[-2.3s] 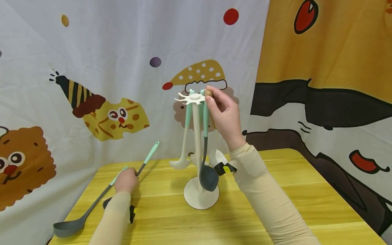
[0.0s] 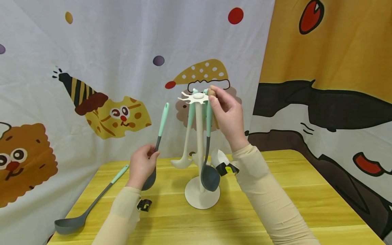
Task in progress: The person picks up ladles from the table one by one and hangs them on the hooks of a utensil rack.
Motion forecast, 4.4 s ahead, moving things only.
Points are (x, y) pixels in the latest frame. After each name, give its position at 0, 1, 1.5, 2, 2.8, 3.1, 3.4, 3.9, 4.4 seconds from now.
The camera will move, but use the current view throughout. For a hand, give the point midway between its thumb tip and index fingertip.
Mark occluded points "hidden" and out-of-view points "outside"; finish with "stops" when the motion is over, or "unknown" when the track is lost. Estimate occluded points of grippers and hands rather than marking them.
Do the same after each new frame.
gray spoon with mint handle: (157, 146) (160, 140) (167, 140) (174, 141) (181, 143) (184, 143) (190, 143) stops
left hand: (159, 152) (162, 149) (169, 151) (176, 152) (184, 154) (186, 154) (185, 156) (180, 157) (174, 161)

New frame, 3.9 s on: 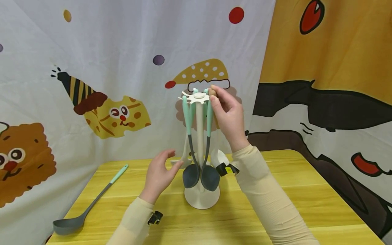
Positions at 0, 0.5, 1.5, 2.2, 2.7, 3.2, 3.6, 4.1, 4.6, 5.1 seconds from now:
left hand: (180, 157) (174, 161) (164, 169) (152, 174) (138, 176) (126, 178) (117, 182) (110, 187) (104, 198) (99, 198)

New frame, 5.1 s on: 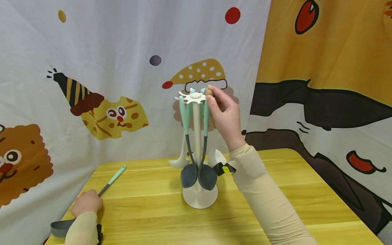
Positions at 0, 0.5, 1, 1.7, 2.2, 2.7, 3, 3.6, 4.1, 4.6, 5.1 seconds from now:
large gray ladle with mint handle: (94, 201) (99, 195) (105, 189) (126, 169) (135, 160) (147, 155) (153, 155) (171, 150) (183, 151) (187, 152) (187, 152)

